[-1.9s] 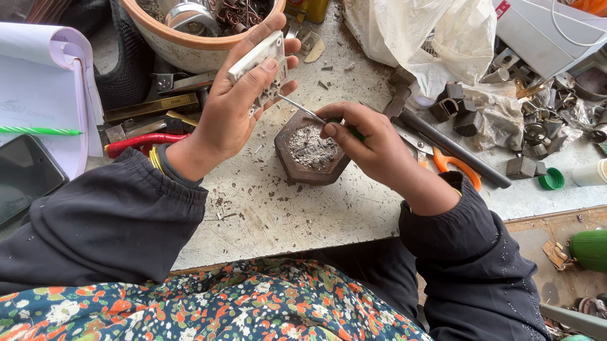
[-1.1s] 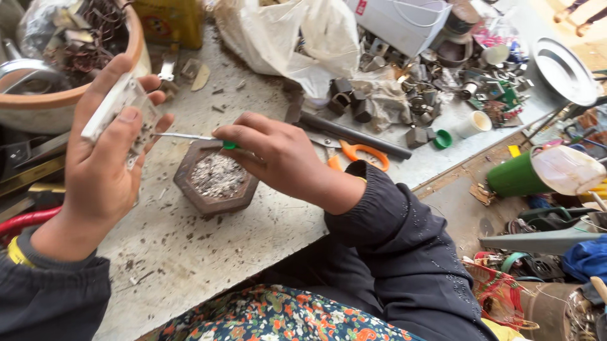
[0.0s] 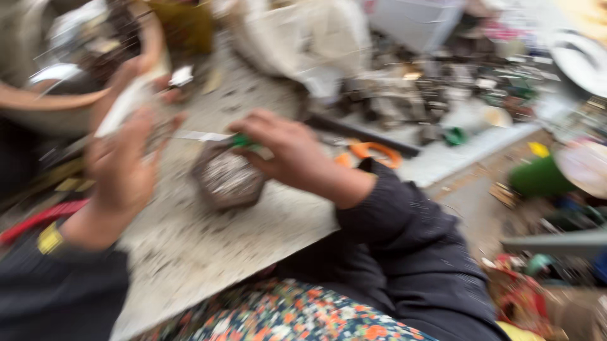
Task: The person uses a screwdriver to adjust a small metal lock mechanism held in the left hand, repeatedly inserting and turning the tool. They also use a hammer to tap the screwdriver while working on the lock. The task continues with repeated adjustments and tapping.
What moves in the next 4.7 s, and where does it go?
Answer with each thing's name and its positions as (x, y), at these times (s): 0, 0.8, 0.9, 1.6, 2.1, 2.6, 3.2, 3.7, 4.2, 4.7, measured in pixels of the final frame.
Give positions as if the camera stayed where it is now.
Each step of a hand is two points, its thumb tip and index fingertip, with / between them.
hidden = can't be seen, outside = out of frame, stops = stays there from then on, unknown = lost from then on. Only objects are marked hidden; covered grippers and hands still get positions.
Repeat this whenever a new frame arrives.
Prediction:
green-handled screwdriver: (226, 138) (227, 143) (227, 144) (244, 112) (255, 108) (238, 164) (272, 134) (263, 129) (257, 131) (254, 119)
white plastic switch plate: (133, 116) (147, 113) (147, 114) (155, 117) (176, 125) (212, 151) (184, 136) (180, 161) stops
small grey switch mechanism: (164, 130) (158, 130) (158, 130) hidden hidden (224, 151) (252, 123) (240, 129) (233, 144) (218, 132)
left hand: (144, 113)/(138, 67) (146, 118)/(136, 75) (147, 118)/(136, 75) (181, 139)/(164, 86) (179, 127)/(186, 78) (184, 143)/(213, 102) (135, 121)/(193, 88) (224, 165)/(186, 89) (225, 169)/(222, 126) (205, 148)/(201, 100)
right hand: (237, 155)/(232, 132) (236, 154)/(228, 137) (236, 155)/(226, 137) (249, 129)/(245, 115) (253, 124)/(254, 110) (233, 177)/(216, 134) (266, 133)/(237, 112) (257, 133)/(238, 120) (251, 150)/(237, 124) (247, 140)/(238, 115)

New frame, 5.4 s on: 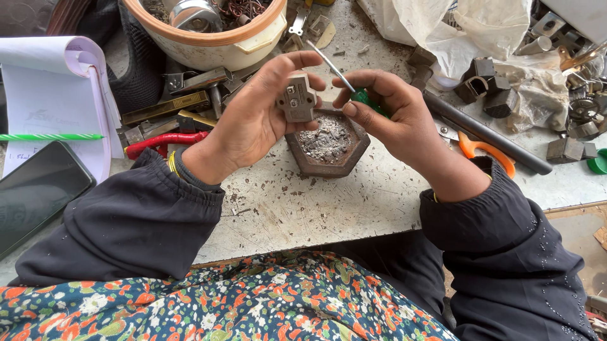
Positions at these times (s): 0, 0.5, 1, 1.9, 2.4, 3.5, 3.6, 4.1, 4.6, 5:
green-handled screwdriver: (352, 90) (342, 102) (347, 96) (342, 109) (336, 106) (333, 101) (327, 108) stops
small grey switch mechanism: (298, 99) (267, 92) (270, 79) (279, 71) (280, 63) (277, 79) (273, 87) (270, 86) (269, 83) (268, 81)
left hand: (278, 65)/(313, 61) (293, 79)/(297, 76) (283, 56)/(283, 59) (260, 56)/(287, 40) (279, 65)/(294, 42) (264, 52)/(289, 41) (271, 61)/(287, 45) (266, 64)/(283, 50) (275, 69)/(286, 60) (274, 70)/(284, 64)
right hand: (347, 110)/(340, 84) (339, 117)/(333, 98) (356, 104)/(342, 100) (341, 119)/(336, 105) (347, 108)/(327, 100) (335, 120)/(323, 91) (335, 125)/(317, 101) (332, 137)/(319, 104) (334, 135)/(319, 99) (334, 136)/(319, 99)

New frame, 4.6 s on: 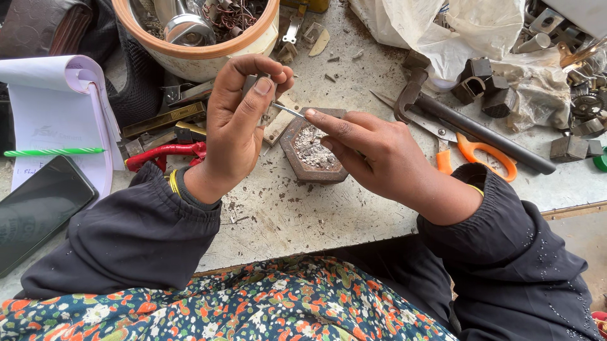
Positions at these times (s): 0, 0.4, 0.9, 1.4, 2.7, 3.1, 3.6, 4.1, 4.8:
green-handled screwdriver: (315, 121) (316, 122) (321, 127) (320, 124) (327, 124) (331, 126) (334, 124) (343, 105) (342, 110)
left hand: (262, 84)/(273, 74) (261, 86)/(271, 78) (265, 91)/(287, 87) (263, 90)/(286, 90) unknown
right hand: (326, 146)/(308, 111) (326, 146)/(308, 111) (327, 147)/(306, 115) (323, 144)/(304, 115) (339, 136)/(321, 116) (337, 133)/(324, 118) (345, 132)/(324, 125) (360, 112)/(336, 119) (361, 113)/(336, 125)

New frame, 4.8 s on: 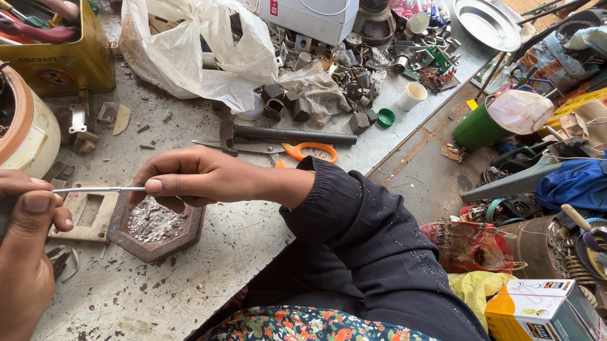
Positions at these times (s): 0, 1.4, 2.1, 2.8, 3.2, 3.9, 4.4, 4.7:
green-handled screwdriver: (133, 189) (124, 206) (124, 206) (119, 202) (123, 210) (128, 198) (138, 199) (135, 188)
small grey switch mechanism: (8, 216) (6, 221) (8, 220) (12, 216) (33, 216) (59, 217) (45, 209) (35, 204)
left hand: (34, 194)/(47, 205) outside/(32, 195) outside/(36, 194) outside/(42, 192) outside/(33, 202) (42, 198)/(76, 198) (74, 186)/(88, 189) (79, 196)/(54, 169)
right hand: (152, 185)/(139, 203) (143, 221)/(97, 201) (145, 221)/(92, 202) (148, 216)/(92, 201) (143, 223)/(92, 205) (166, 196)/(103, 198) (160, 192)/(106, 207) (164, 193)/(104, 186)

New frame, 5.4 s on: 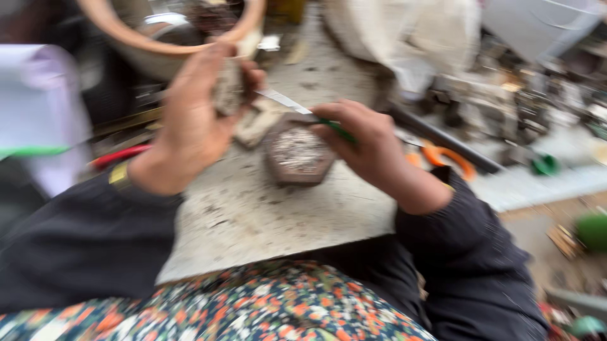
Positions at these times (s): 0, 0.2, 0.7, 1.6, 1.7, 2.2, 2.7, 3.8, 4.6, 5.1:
green-handled screwdriver: (309, 114) (306, 128) (306, 133) (309, 136) (310, 137) (302, 135) (304, 131) (303, 139) stops
small grey switch mechanism: (229, 87) (230, 90) (242, 106) (251, 110) (251, 110) hidden hidden hidden hidden hidden
left hand: (212, 46)/(233, 49) (224, 55)/(241, 52) (248, 73)/(267, 67) (264, 83)/(284, 79) (264, 84)/(285, 79) (267, 87)/(282, 97) (260, 84)/(276, 94) (262, 89)/(276, 102) (249, 82)/(271, 92) (255, 90)/(274, 97)
right hand: (318, 131)/(316, 111) (314, 138)/(298, 116) (309, 151)/(294, 123) (310, 151)/(294, 124) (310, 151)/(294, 124) (308, 154)/(291, 124) (325, 150)/(290, 121) (315, 156)/(291, 125) (309, 154)/(292, 122) (309, 153)/(291, 122)

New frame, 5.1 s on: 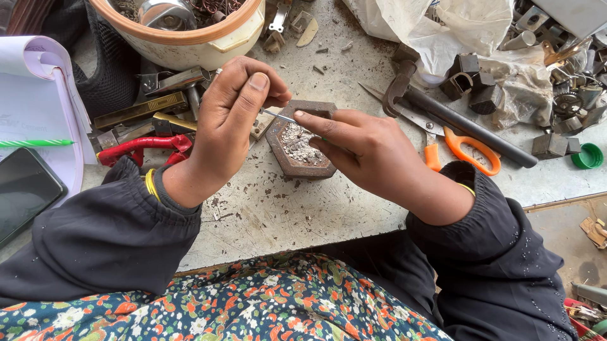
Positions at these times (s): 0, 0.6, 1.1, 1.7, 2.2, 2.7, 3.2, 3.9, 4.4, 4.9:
small grey switch mechanism: hidden (252, 105) (253, 105) (256, 112) (258, 116) (264, 113) (263, 113) (259, 105) stops
left hand: (256, 79)/(277, 86) (244, 65)/(265, 75) (247, 70)/(270, 80) (255, 82)/(271, 94) (256, 78)/(264, 102) (260, 79)/(271, 99) (258, 77)/(269, 97) (252, 66)/(267, 88) (256, 70)/(270, 83) (251, 67)/(268, 77)
right hand: (315, 146)/(295, 113) (319, 142)/(299, 112) (315, 148)/(298, 117) (316, 150)/(298, 118) (324, 146)/(301, 115) (330, 143)/(303, 116) (329, 143)/(301, 116) (325, 142)/(300, 111) (324, 141)/(315, 120) (319, 144)/(309, 117)

